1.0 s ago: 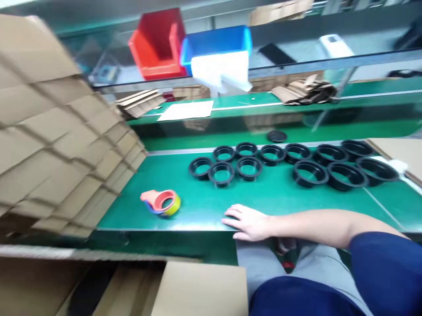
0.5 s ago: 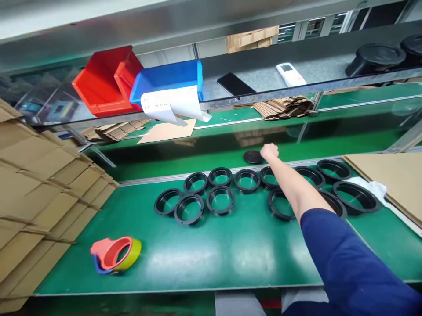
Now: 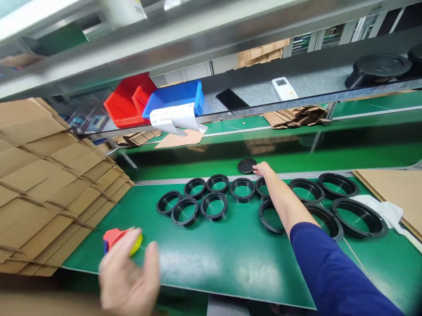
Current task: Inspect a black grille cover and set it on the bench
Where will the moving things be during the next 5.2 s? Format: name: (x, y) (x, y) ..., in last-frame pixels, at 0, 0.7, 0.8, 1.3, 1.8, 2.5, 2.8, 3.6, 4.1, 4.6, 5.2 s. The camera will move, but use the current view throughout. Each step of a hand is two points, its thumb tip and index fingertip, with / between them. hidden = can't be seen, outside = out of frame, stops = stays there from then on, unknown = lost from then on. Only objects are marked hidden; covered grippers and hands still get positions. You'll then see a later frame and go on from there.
round black grille cover: (247, 166) (226, 246) (226, 247) (242, 256) (243, 256) (239, 250) (238, 250) (238, 249) (247, 248) (244, 250) (223, 236)
black plastic flanged ring: (214, 206) (214, 206) (214, 206) (214, 206) (214, 206) (214, 206) (214, 206) (214, 206) (214, 206) (221, 208) (227, 248)
left hand: (165, 241)/(145, 235) (201, 234)/(221, 217) (202, 237)/(222, 220) (217, 236)/(242, 229) (221, 234)/(243, 229) (217, 230)/(239, 226) (217, 230)/(239, 226) (217, 228)/(239, 226) (226, 219)/(237, 229) (215, 213)/(209, 220) (200, 258)/(196, 257)
right hand: (249, 158)/(251, 161) (242, 248)/(250, 253) (243, 247)/(248, 241) (252, 243)/(242, 236) (254, 243)/(242, 242) (255, 243)/(242, 238) (254, 243)/(242, 237) (254, 247)/(241, 235) (243, 268)/(239, 229) (244, 278)/(240, 228) (221, 265)/(218, 223)

